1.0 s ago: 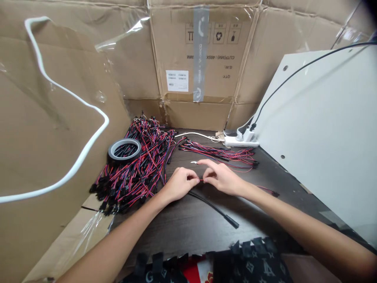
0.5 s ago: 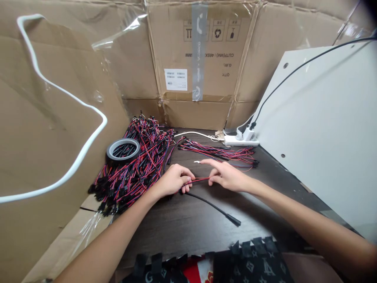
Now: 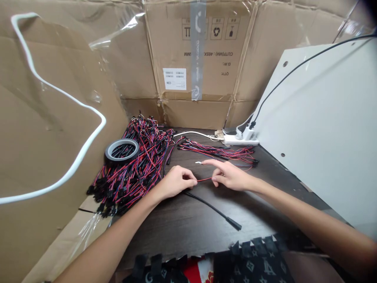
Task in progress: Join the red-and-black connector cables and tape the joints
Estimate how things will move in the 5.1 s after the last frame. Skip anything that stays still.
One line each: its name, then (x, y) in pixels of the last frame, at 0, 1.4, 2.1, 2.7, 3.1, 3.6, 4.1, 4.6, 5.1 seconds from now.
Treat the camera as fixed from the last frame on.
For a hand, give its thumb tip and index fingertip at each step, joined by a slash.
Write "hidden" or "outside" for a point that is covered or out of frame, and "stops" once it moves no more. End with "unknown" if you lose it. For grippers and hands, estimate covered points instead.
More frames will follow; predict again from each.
small piece of black tape: (199, 163) (192, 163) (192, 159) (200, 176) (200, 174) (199, 173) (200, 174) stops
left hand: (195, 183)/(197, 186) (197, 182)/(199, 186) (197, 179)/(202, 183) (196, 180)/(200, 184) (196, 180)/(199, 184) (196, 176)/(197, 180) (197, 177)/(198, 180) (197, 177)/(198, 180) (198, 177)/(201, 178)
right hand: (214, 178)/(201, 163) (205, 180)/(194, 165) (206, 181)/(195, 162) (204, 178)/(204, 178) (203, 178)/(198, 169) (205, 178)/(206, 178) (206, 176)/(206, 178) (203, 177)/(204, 179) (202, 177)/(201, 178)

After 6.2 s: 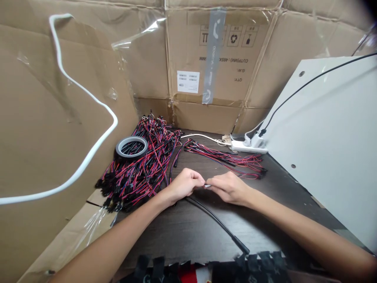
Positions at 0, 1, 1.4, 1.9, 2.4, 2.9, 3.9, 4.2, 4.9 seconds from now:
red-and-black connector cable: (206, 185) (208, 181) (208, 180) (205, 180) (204, 184) (204, 185) (202, 175) stops
small piece of black tape: (206, 186) (208, 181) (208, 180) (205, 180) (204, 184) (203, 181) (202, 175) (202, 175) hidden
left hand: (207, 184)/(204, 188) (205, 184)/(210, 184) (206, 183)/(211, 183) (205, 182)/(206, 185) (204, 184)/(205, 188) (205, 183)/(202, 190) (200, 177)/(202, 180) (200, 177)/(201, 182) (199, 177)/(202, 183)
right hand: (210, 187)/(208, 189) (207, 183)/(212, 186) (209, 181)/(211, 177) (206, 181)/(208, 180) (206, 182)/(204, 188) (205, 188)/(203, 192) (204, 176)/(202, 180) (205, 177)/(203, 180) (205, 178)/(203, 184)

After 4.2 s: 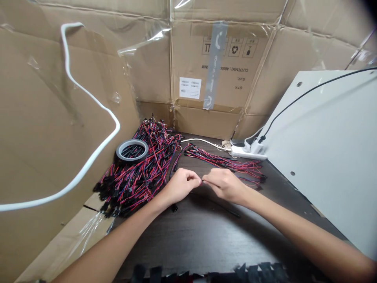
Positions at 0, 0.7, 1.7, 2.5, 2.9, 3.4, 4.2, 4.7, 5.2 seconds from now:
red-and-black connector cable: (202, 181) (202, 182) (207, 187) (208, 197) (206, 182) (214, 194) (214, 194) (208, 162) (220, 163)
small piece of black tape: (202, 181) hidden hidden hidden hidden (212, 193) (211, 193) hidden hidden
left hand: (201, 182)/(202, 187) (200, 182)/(202, 189) (198, 183)/(196, 189) (199, 195)/(197, 197) (199, 183)/(197, 188) (210, 195)/(211, 196) (206, 192)/(208, 194) (162, 148)/(165, 147) (187, 176)/(187, 180)
right hand: (206, 183)/(203, 185) (205, 184)/(203, 189) (237, 195)/(242, 204) (238, 202)/(246, 212) (232, 197)/(233, 201) (226, 200)/(228, 205) (231, 201)/(235, 206) (199, 156)/(206, 162) (194, 153)/(193, 157)

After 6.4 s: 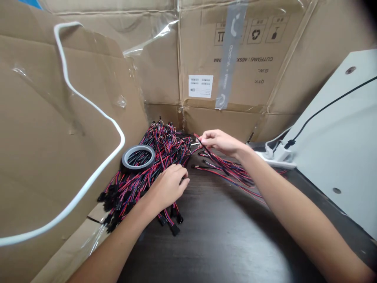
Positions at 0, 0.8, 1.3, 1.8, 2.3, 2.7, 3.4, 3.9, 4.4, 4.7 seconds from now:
red-and-black connector cable: (213, 156) (236, 175) (211, 244) (235, 238) (232, 239) (235, 244) (231, 240) (227, 231) (237, 232) (242, 243)
left hand: (188, 178)/(187, 180) (186, 174)/(189, 175) (190, 179)/(192, 182) (215, 243)/(210, 233) (208, 239)/(205, 239) (212, 241)/(208, 239) (210, 241)/(210, 241) (203, 224)/(203, 230) (216, 234)/(225, 236) (227, 239)/(222, 239)
right hand: (202, 144)/(205, 146) (213, 157)/(219, 158) (209, 234)/(207, 233) (283, 236)/(274, 231) (288, 241)/(292, 248) (286, 256)/(280, 253) (275, 226)/(268, 225) (277, 243)/(274, 238) (277, 242)/(277, 250) (282, 250)/(278, 257)

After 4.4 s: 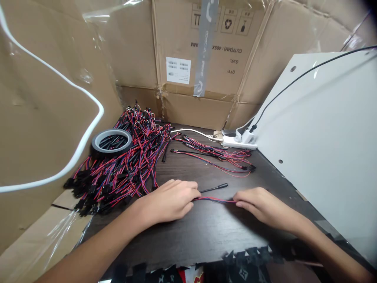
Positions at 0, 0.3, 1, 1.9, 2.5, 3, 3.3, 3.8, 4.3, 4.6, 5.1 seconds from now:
red-and-black connector cable: (209, 199) (212, 206) (213, 197) (210, 191) (209, 195) (208, 195) (203, 191) (203, 188) (201, 189) (200, 188) (200, 193)
small piece of black tape: hidden hidden hidden hidden hidden hidden (199, 173) (201, 167) (194, 165) (196, 168) (191, 169)
left hand: (191, 202)/(199, 203) (200, 205)/(196, 206) (194, 199)/(200, 204) (194, 192)/(200, 196) (196, 192)/(200, 197) (194, 191)/(199, 194) (192, 190)/(196, 191) (197, 189)/(201, 195) (197, 191)/(202, 196) (196, 190)/(198, 192) (200, 193)/(200, 200)
right hand: (237, 201)/(238, 207) (240, 204)/(237, 211) (226, 198)/(228, 208) (231, 194)/(234, 202) (210, 258)/(213, 257) unknown

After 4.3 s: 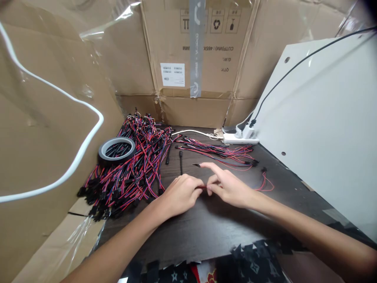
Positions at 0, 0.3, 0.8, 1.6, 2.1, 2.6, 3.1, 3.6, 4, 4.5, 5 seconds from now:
red-and-black connector cable: (206, 188) (205, 187) (205, 192) (205, 194) (206, 197) (206, 195) (204, 196) (203, 196) (202, 196) stops
small piece of black tape: (196, 165) (199, 167) (194, 169) (195, 170) (197, 174) (207, 189) (204, 189) (203, 188) (201, 190) stops
left hand: (202, 190)/(207, 194) (200, 189)/(203, 191) (204, 191)/(205, 198) (200, 195)/(204, 198) (202, 196)/(205, 202) (200, 194)/(203, 200) (201, 195)/(202, 201) (199, 196)/(201, 201) (198, 196)/(199, 202) (195, 198)/(197, 203) (192, 200)/(198, 202)
right hand: (210, 187)/(199, 168) (213, 186)/(202, 170) (209, 191)/(197, 172) (209, 192)/(198, 173) (212, 197)/(200, 177) (213, 190)/(215, 193) (211, 194)/(213, 194) (208, 194)/(212, 193) (207, 194)/(209, 194) stops

